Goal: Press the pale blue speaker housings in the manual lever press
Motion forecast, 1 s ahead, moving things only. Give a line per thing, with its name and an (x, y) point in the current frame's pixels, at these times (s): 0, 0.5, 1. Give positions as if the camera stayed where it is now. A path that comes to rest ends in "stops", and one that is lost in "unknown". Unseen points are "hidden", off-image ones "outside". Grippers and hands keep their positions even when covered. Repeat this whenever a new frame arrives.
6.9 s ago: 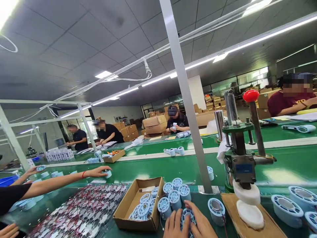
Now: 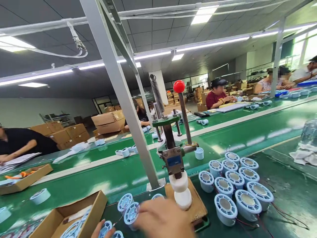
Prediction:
pale blue speaker housing: (199, 153) (179, 191) outside
pale blue speaker housing: (117, 235) outside outside
pale blue speaker housing: (132, 216) (125, 237) (125, 237)

